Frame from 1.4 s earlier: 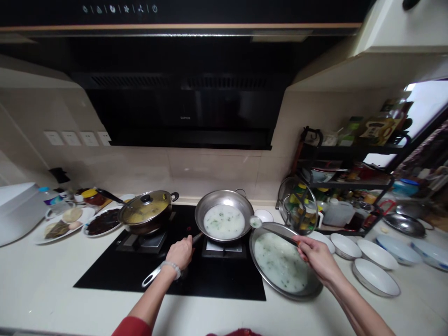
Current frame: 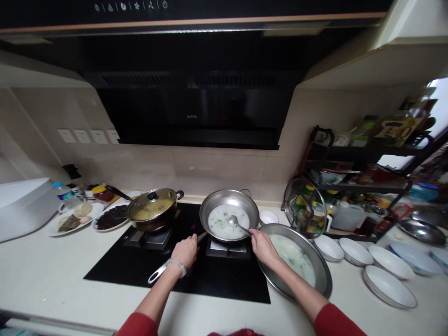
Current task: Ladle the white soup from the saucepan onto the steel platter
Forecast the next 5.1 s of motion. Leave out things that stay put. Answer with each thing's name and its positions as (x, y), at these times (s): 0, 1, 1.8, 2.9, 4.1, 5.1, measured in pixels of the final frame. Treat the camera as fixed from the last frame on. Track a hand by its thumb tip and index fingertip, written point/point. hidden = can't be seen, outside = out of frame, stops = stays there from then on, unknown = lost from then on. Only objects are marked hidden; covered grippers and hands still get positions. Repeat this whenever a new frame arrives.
steel ladle with dark handle: (242, 228) (244, 229) (248, 230) (299, 255) (243, 232) (268, 234)
right hand: (254, 236)/(246, 231) (261, 234)/(255, 232) (267, 236)/(260, 234) (319, 281)/(308, 269) (261, 236)/(254, 234) (292, 245)/(285, 241)

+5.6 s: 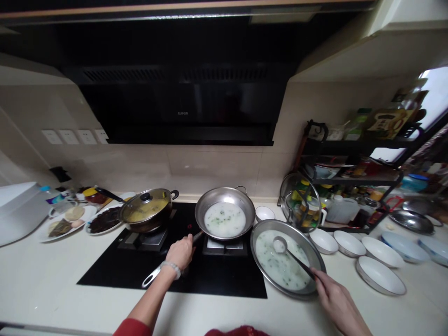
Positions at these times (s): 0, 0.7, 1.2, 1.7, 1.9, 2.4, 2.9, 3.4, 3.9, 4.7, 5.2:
steel ladle with dark handle: (295, 258) (242, 223) (232, 226) (236, 225) (239, 226) (239, 226) (243, 226) stops
right hand: (317, 279)/(307, 270) (260, 234)/(251, 228) (247, 229)/(240, 227) (254, 228)/(247, 227) (254, 229)/(248, 227) (254, 229)/(247, 227) (258, 229)/(251, 228) stops

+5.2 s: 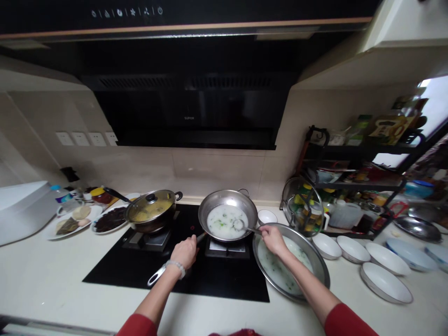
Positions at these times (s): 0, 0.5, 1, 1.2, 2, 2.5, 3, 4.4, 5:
steel ladle with dark handle: (249, 229) (247, 229) (249, 229) (249, 228) (247, 228) (249, 230) (273, 233) (246, 229) (244, 230)
right hand: (264, 231)/(257, 231) (262, 232)/(255, 232) (264, 232)/(257, 231) (263, 232)/(257, 231) (264, 232)/(258, 231) (266, 233)/(260, 232) (297, 241)/(289, 238) (258, 236)/(251, 231) (261, 233)/(255, 231)

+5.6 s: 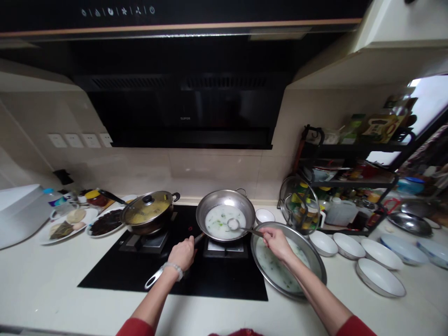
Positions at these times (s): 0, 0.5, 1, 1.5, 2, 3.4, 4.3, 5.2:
steel ladle with dark handle: (246, 229) (267, 233) (296, 259) (263, 229) (243, 231) (268, 232) (284, 240) (241, 232)
right hand: (264, 233)/(257, 232) (291, 241)/(283, 238) (318, 278)/(309, 270) (283, 243)/(274, 236) (256, 237)/(248, 234) (290, 239)/(283, 236) (305, 262)/(296, 252) (254, 237)/(246, 233)

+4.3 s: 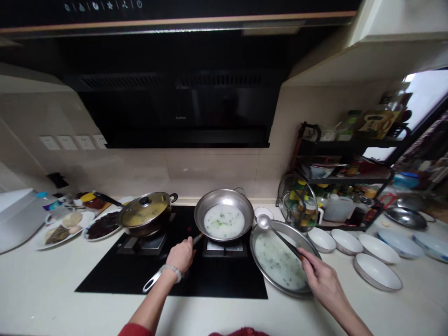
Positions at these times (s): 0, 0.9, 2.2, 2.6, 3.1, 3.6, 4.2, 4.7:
steel ladle with dark handle: (282, 238) (239, 231) (240, 232) (243, 232) (276, 238) (295, 255) (254, 230) (243, 228)
right hand: (303, 259)/(295, 249) (253, 236)/(245, 232) (258, 234)/(252, 232) (261, 235)/(256, 233) (301, 247)/(294, 243) (315, 282)/(301, 268) (270, 240)/(264, 234) (254, 233)/(247, 229)

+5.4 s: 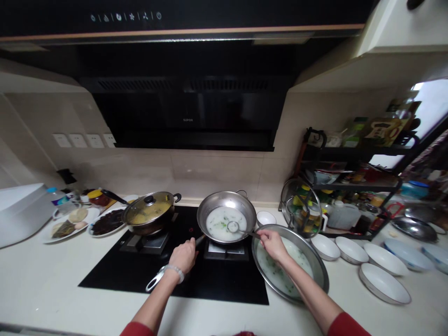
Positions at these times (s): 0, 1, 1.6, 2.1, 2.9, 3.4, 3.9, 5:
steel ladle with dark handle: (244, 231) (252, 231) (288, 250) (298, 251) (235, 233) (215, 228) (210, 228) (213, 221)
left hand: (195, 250)/(194, 241) (195, 250)/(193, 243) (195, 250)/(193, 244) (197, 251)/(194, 245) (240, 238)/(241, 240) (213, 221)/(213, 227) (207, 222)/(209, 224) (205, 217)/(208, 217)
right hand: (261, 235)/(255, 233) (270, 236)/(265, 234) (313, 260)/(306, 256) (325, 284)/(310, 267) (245, 239)/(239, 238) (283, 249)/(278, 245) (316, 289)/(312, 282) (315, 291)/(318, 285)

